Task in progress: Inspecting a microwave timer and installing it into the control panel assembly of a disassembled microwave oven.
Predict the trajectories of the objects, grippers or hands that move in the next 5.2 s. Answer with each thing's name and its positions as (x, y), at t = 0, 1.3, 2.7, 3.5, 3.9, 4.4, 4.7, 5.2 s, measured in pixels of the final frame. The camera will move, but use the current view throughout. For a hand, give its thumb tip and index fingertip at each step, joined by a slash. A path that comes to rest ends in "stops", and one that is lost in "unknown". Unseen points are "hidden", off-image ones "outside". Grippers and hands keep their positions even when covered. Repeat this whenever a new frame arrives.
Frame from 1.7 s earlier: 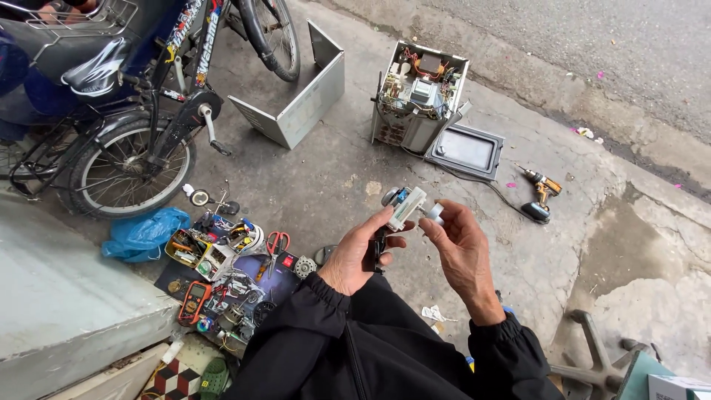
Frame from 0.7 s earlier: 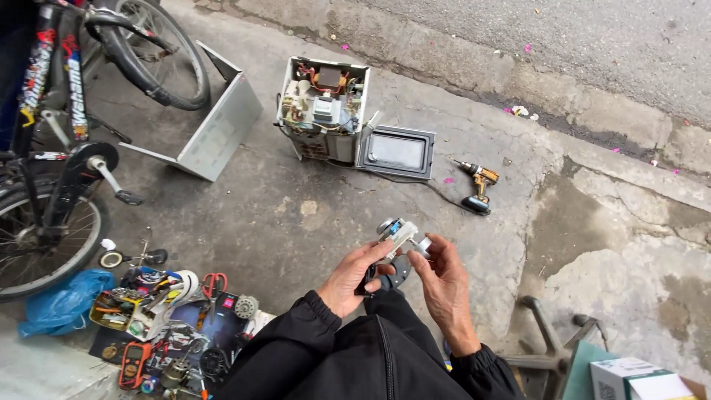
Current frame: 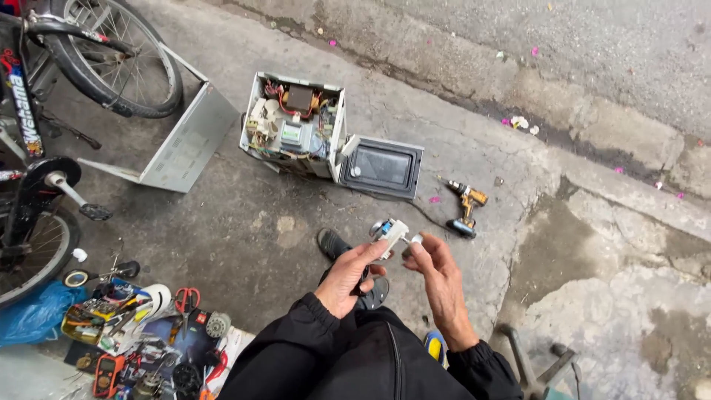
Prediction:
white microwave timer with knob: (392, 236) (402, 173) (384, 164) stops
black plastic latch lever: (360, 281) (365, 182) (311, 125) (302, 136) (295, 136) (293, 174) (325, 195) (349, 170)
gray microwave control panel: (348, 148) (348, 148) (348, 148) (345, 167) (344, 166) (359, 177) (376, 181) (397, 158)
left hand: (387, 240)/(386, 244) (358, 170)/(360, 170) (311, 136)/(302, 129) (299, 147)/(293, 138) (296, 146)/(286, 136) (287, 176)/(287, 165) (331, 195)/(329, 191) (355, 174)/(346, 151)
right hand: (416, 245)/(416, 237) (409, 172)/(415, 172) (324, 163)/(345, 131) (326, 145)/(329, 123) (330, 140)/(329, 123) (333, 128)/(325, 134) (331, 128)/(327, 140) (352, 120)/(342, 124)

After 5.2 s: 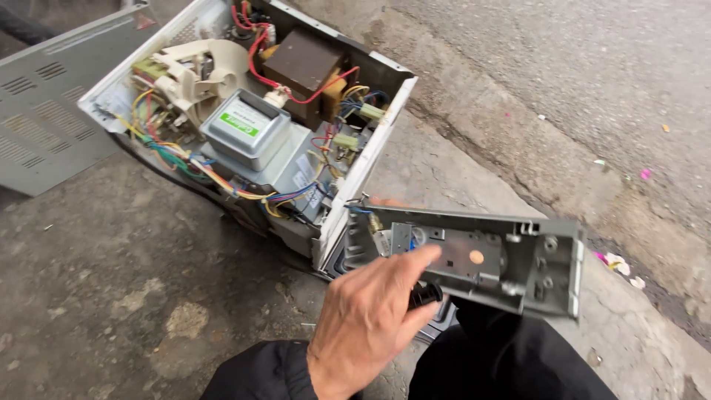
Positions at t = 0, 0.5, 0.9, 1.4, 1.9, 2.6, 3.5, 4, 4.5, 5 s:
black plastic latch lever: (423, 294) (454, 227) (455, 203) (443, 144) (446, 135) (442, 167) (438, 180) (446, 165) (444, 164) (451, 152)
gray microwave control panel: (467, 257) (462, 185) (463, 166) (436, 182) (436, 180) (445, 178) stops
left hand: (430, 303)/(432, 244) (456, 227)/(448, 223) (475, 198)/(460, 198) (439, 142)/(424, 123) (446, 143)/(433, 122) (447, 149)/(448, 144) (440, 127)/(450, 134) (455, 147)/(455, 145) (432, 127)/(451, 148) (448, 147)/(448, 138)
right hand: (442, 171)/(407, 173) (490, 192)/(455, 171) (506, 190)/(438, 181) (508, 188)/(453, 169) (508, 188)/(451, 163) (516, 180)/(459, 170) (515, 174)/(452, 176) (519, 179)/(449, 167) (516, 182)/(446, 153) (522, 181)/(461, 166)

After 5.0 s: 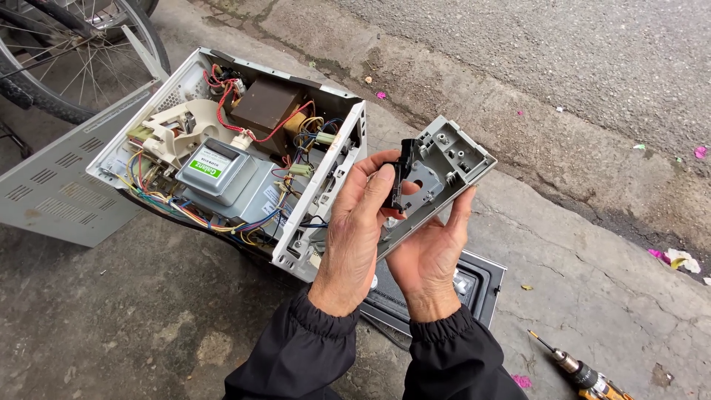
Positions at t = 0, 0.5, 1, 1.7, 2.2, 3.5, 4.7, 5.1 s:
black plastic latch lever: (400, 176) (402, 174) (403, 174) (404, 171) (400, 168) (400, 155) (408, 167) (404, 166)
gray microwave control panel: (418, 193) (422, 193) (425, 193) (427, 191) (425, 190) (430, 185) (440, 171) (439, 173)
left hand: (391, 173)/(398, 162) (386, 173)/(394, 158) (383, 177)/(399, 151) (388, 179)/(396, 151) (398, 185)/(390, 158) (407, 192)/(393, 145) (431, 206)/(400, 150) (426, 203)/(393, 149)
right hand: (487, 188)/(427, 182) (484, 184)/(424, 184) (475, 188)/(430, 179) (473, 187)/(429, 174) (475, 187)/(429, 173) (476, 191)/(426, 175) (475, 196)/(428, 178) (476, 197)/(425, 179)

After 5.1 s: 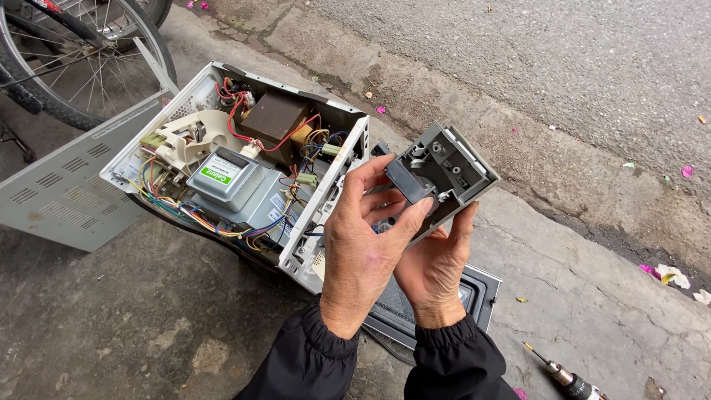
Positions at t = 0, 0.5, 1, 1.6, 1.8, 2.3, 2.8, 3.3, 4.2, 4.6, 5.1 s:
gray microwave control panel: (438, 186) (438, 186) (440, 187) (422, 195) (418, 195) (416, 202) (421, 204) (421, 204) (412, 204) (408, 206) (414, 205)
left hand: (425, 214)/(393, 162) (430, 217)/(402, 164) (428, 212)/(400, 163) (426, 206)/(400, 159) (426, 208)/(401, 154) (421, 216)/(405, 154) (414, 215)/(403, 156) (412, 216)/(405, 154) (409, 215)/(404, 150) (411, 215)/(404, 154) (412, 219)/(404, 157)

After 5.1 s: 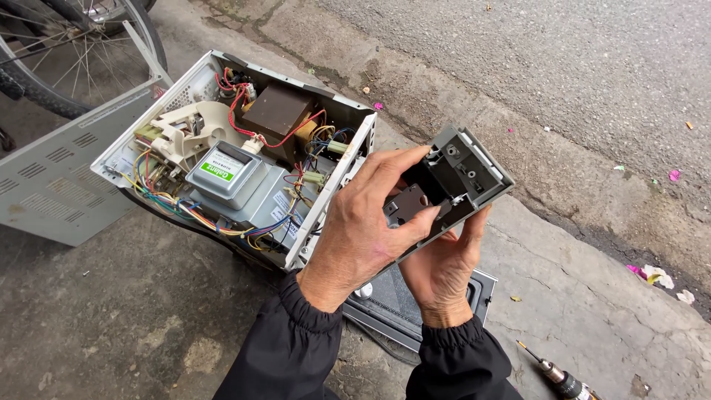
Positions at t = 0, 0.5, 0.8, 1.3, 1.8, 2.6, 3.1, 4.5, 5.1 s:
black plastic latch lever: (429, 181) (432, 176) (425, 175) (421, 176) (417, 175) (410, 175) (411, 176) (443, 154) (453, 154)
gray microwave control panel: (425, 200) (420, 200) (429, 207) (426, 210) (422, 210) (413, 210) (414, 210) (423, 205) (418, 202)
left hand: (428, 213)/(424, 149) (430, 214)/(425, 148) (424, 213)/(418, 149) (418, 217)/(413, 149) (415, 217)/(409, 149) (405, 219)/(398, 143) (405, 220)/(403, 150) (417, 164)/(423, 102) (386, 178)/(403, 144)
right hand: (484, 209)/(435, 191) (484, 213)/(437, 188) (476, 214)/(442, 181) (471, 217)/(436, 183) (469, 217)/(434, 177) (461, 218)/(428, 176) (464, 219)/(427, 173) (487, 196)/(429, 183) (490, 192)/(432, 177)

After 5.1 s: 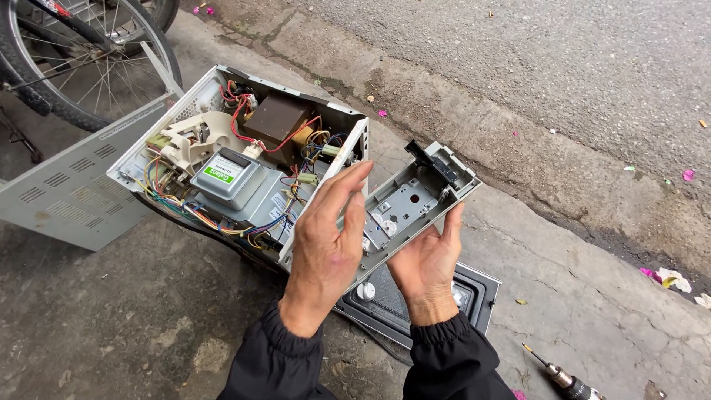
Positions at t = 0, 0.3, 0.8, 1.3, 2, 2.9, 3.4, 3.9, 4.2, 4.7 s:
black plastic latch lever: (433, 164) (429, 170) (422, 168) (417, 172) (407, 169) (391, 161) (390, 158) (385, 157) stops
gray microwave control panel: (401, 213) (389, 224) (384, 222) (381, 226) (380, 223) (373, 220) stops
left hand: (355, 194)/(373, 160) (310, 243)/(311, 207) (268, 279)/(267, 255) (272, 280)/(275, 256) (276, 278)/(277, 257) (272, 277)/(275, 258) (275, 273)/(276, 254) (276, 274)/(276, 252) (302, 289)/(271, 252) (274, 257)/(265, 235)
right hand: (472, 201)/(414, 188) (455, 208)/(405, 196) (452, 206)/(403, 193) (448, 207)/(393, 200) (444, 204)/(386, 201) (432, 192)/(382, 195) (430, 187)/(383, 192) (426, 185)/(381, 196) (425, 178)/(386, 184) (422, 178)/(384, 175)

